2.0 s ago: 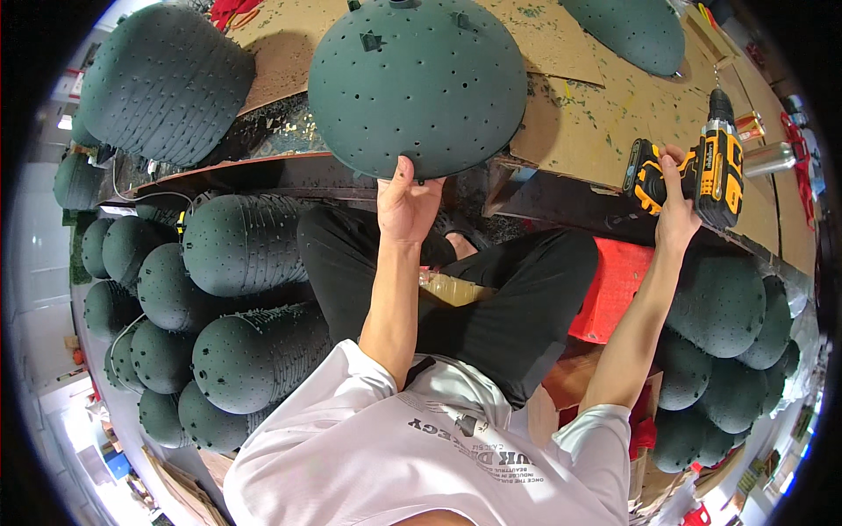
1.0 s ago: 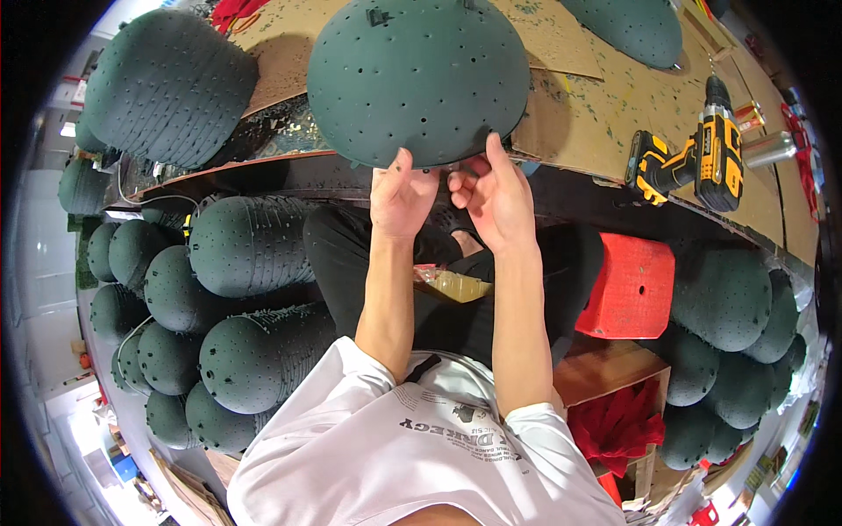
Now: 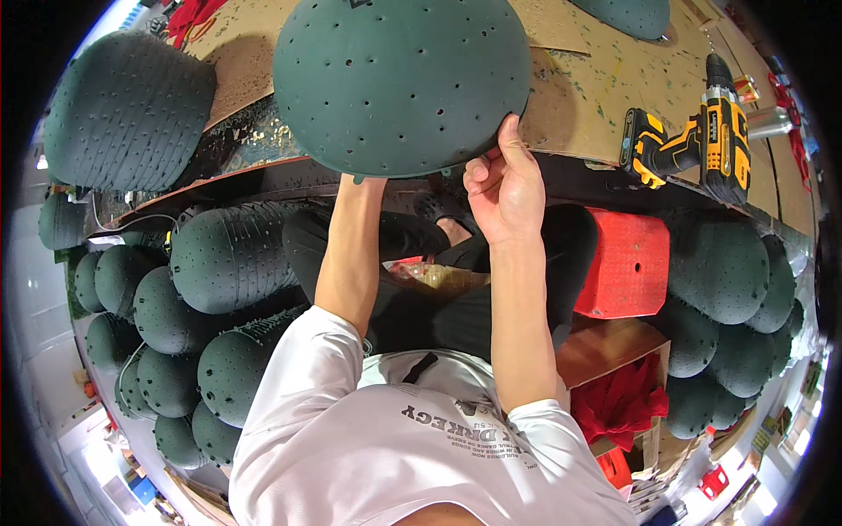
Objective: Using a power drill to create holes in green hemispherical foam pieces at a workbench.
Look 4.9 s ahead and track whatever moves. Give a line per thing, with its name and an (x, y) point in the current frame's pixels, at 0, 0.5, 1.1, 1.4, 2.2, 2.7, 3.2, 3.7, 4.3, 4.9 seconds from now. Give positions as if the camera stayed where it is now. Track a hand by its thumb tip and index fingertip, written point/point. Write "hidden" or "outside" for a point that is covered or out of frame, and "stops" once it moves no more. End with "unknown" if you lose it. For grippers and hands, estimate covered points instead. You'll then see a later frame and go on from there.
green perforated plastic dome: (401, 79) (399, 80) (382, 86) (375, 79) (373, 82) (377, 83) (382, 80) (378, 81) (379, 87) (381, 88)
yellow and black cordless drill: (707, 145) (707, 145) (707, 145) (707, 145) (707, 145) (707, 145) (706, 140) (652, 322) (465, 335) (460, 333)
left hand: (386, 102)/(394, 85) (383, 97)/(389, 78) (410, 115)/(403, 90) (370, 179)/(366, 129) (268, 154)/(287, 119) (392, 182)/(399, 164) (415, 180)/(413, 172) (396, 170)/(403, 158) (402, 168)/(404, 155) (404, 168)/(406, 160)
right hand: (520, 113)/(488, 127) (515, 116)/(484, 132) (486, 123)/(456, 133) (483, 120)/(456, 130) (466, 169)/(455, 167) (429, 189)/(428, 184) (667, 129)/(689, 118) (631, 270)/(644, 234) (466, 327)/(467, 316) (465, 330)/(463, 317)

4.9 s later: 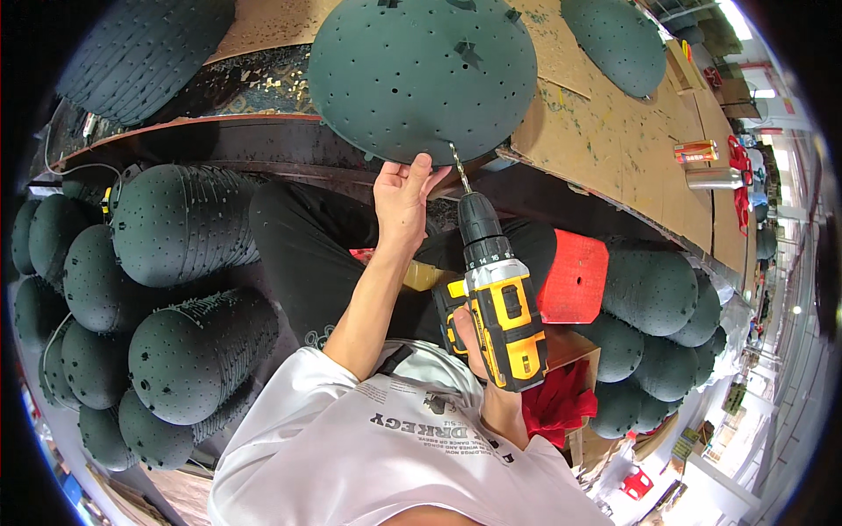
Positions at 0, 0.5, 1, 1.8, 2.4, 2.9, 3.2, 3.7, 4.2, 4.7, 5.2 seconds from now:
green perforated plastic dome: (422, 75) (421, 74) (418, 78) (417, 77) (423, 75) (428, 76) (429, 75) (431, 75) (431, 72) (436, 57) (423, 66)
yellow and black cordless drill: (497, 310) (492, 309) (479, 274) (495, 283) (692, 228) (678, 196) stops
left hand: (423, 156)/(420, 148) (428, 155)/(422, 143) (430, 162)/(420, 149) (425, 158)/(416, 147) (422, 152)/(421, 113) (415, 145)/(409, 109) (410, 144)/(406, 109) (410, 141)/(410, 107) (412, 138)/(403, 103) (386, 151)/(410, 108) (363, 80)/(378, 66)
right hand: (459, 317)/(461, 304) (451, 333)/(461, 306) (443, 285)/(444, 269) (450, 300)/(446, 285) (669, 198)/(681, 191) (654, 170)/(665, 168) (655, 169)/(666, 166) (654, 179)/(668, 173) (594, 230)/(582, 214) (500, 120)/(479, 130) (509, 126)/(490, 146)

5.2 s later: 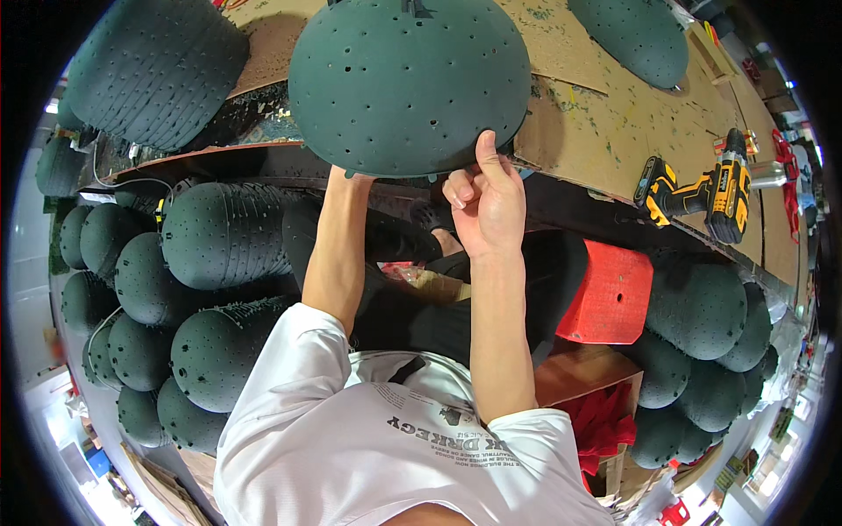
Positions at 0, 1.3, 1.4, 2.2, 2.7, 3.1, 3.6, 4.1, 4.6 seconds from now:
green perforated plastic dome: (409, 83) (410, 78) (409, 71) (381, 77) (361, 83) (356, 84) (388, 89) stops
left hand: (363, 103)/(378, 88) (367, 94)/(378, 77) (375, 96)/(388, 78) (323, 165)/(361, 129) (320, 157)/(352, 138) (259, 172)/(278, 134) (328, 178)/(350, 154) (392, 180)/(398, 175) (407, 177)/(407, 169)
right hand: (494, 132)/(480, 155) (506, 126)/(488, 153) (503, 120)/(484, 147) (448, 136)/(432, 156) (410, 166)/(392, 178) (467, 164)/(449, 166) (450, 170)/(433, 167) (683, 242)/(700, 244) (694, 178)/(704, 170)

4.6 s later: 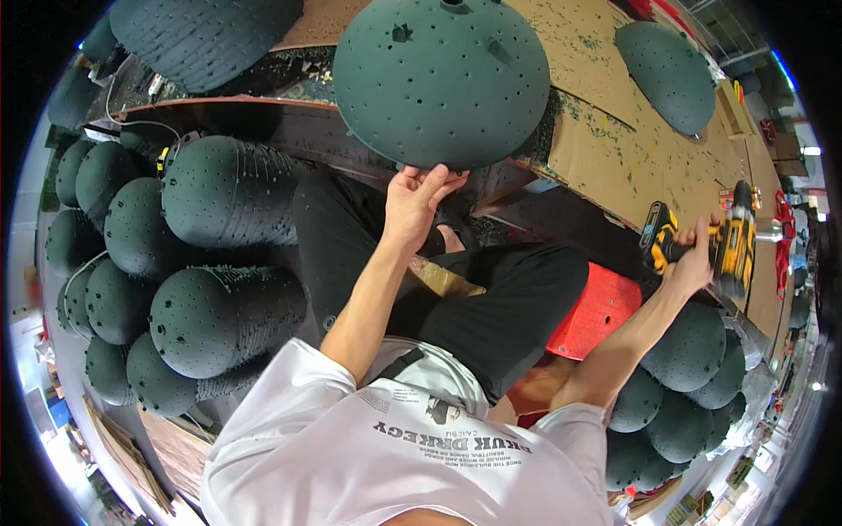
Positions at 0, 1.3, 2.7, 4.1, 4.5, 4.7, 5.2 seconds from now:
green perforated plastic dome: (441, 80) (439, 88) (449, 83) (450, 69) (443, 63) (442, 61) (435, 63)
yellow and black cordless drill: (717, 246) (509, 309) (502, 297) (709, 221) stops
left hand: (443, 166)/(444, 158) (444, 163)/(442, 152) (449, 159)/(445, 146) (411, 136)/(410, 106) (377, 119)/(385, 93) (368, 115)/(382, 90) (369, 126)/(382, 104)
right hand: (701, 219)/(710, 214) (487, 312)/(478, 306) (462, 308)/(471, 293) (693, 200)/(702, 194) stops

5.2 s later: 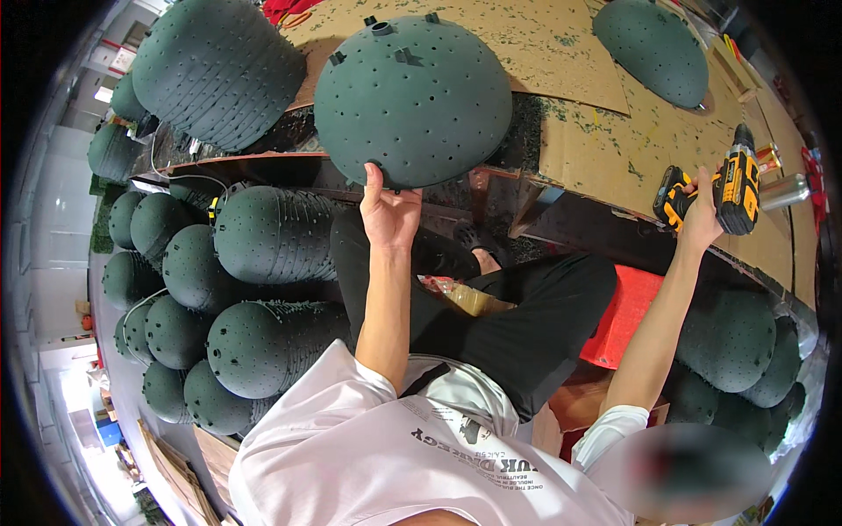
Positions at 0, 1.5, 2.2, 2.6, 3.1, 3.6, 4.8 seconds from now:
green perforated plastic dome: (412, 101) (497, 228) (515, 311) stops
yellow and black cordless drill: (721, 188) (507, 384) (531, 347) (532, 349) (531, 349) (530, 348) (517, 347)
left hand: (365, 167)/(377, 146) (376, 207)/(380, 198) (445, 264)/(446, 259) (453, 260)/(446, 252) (451, 259)/(446, 249) (457, 256)/(448, 243) (451, 260)/(444, 250)
right hand: (701, 170)/(714, 163) (469, 406)/(466, 373) (510, 357)/(503, 342) (508, 360)/(504, 343) (506, 362)/(502, 343) (506, 361)/(503, 342) (489, 366)/(485, 348)

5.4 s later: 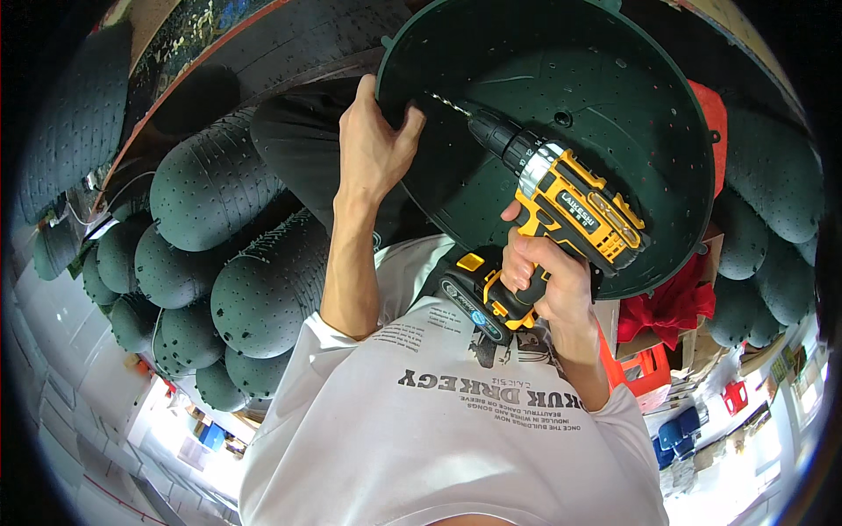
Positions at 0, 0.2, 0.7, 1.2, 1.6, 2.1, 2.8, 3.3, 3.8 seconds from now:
green perforated plastic dome: (545, 142) (544, 141) (549, 147) (544, 125) (543, 120) (550, 129) (571, 148) (565, 139) (565, 138)
yellow and black cordless drill: (559, 210) (557, 210) (532, 197) (594, 280) hidden hidden hidden hidden hidden
left hand: (410, 110)/(400, 90) (415, 105)/(395, 98) (418, 113)/(398, 113) (414, 111)/(401, 101) (419, 108)/(400, 99) (409, 96)/(400, 112) (427, 103)/(416, 115) (415, 106)/(414, 119) (415, 106)/(414, 121)
right hand: (522, 238)/(507, 211) (519, 238)/(510, 215) (481, 227)/(484, 208) (550, 309)/(550, 269) unknown

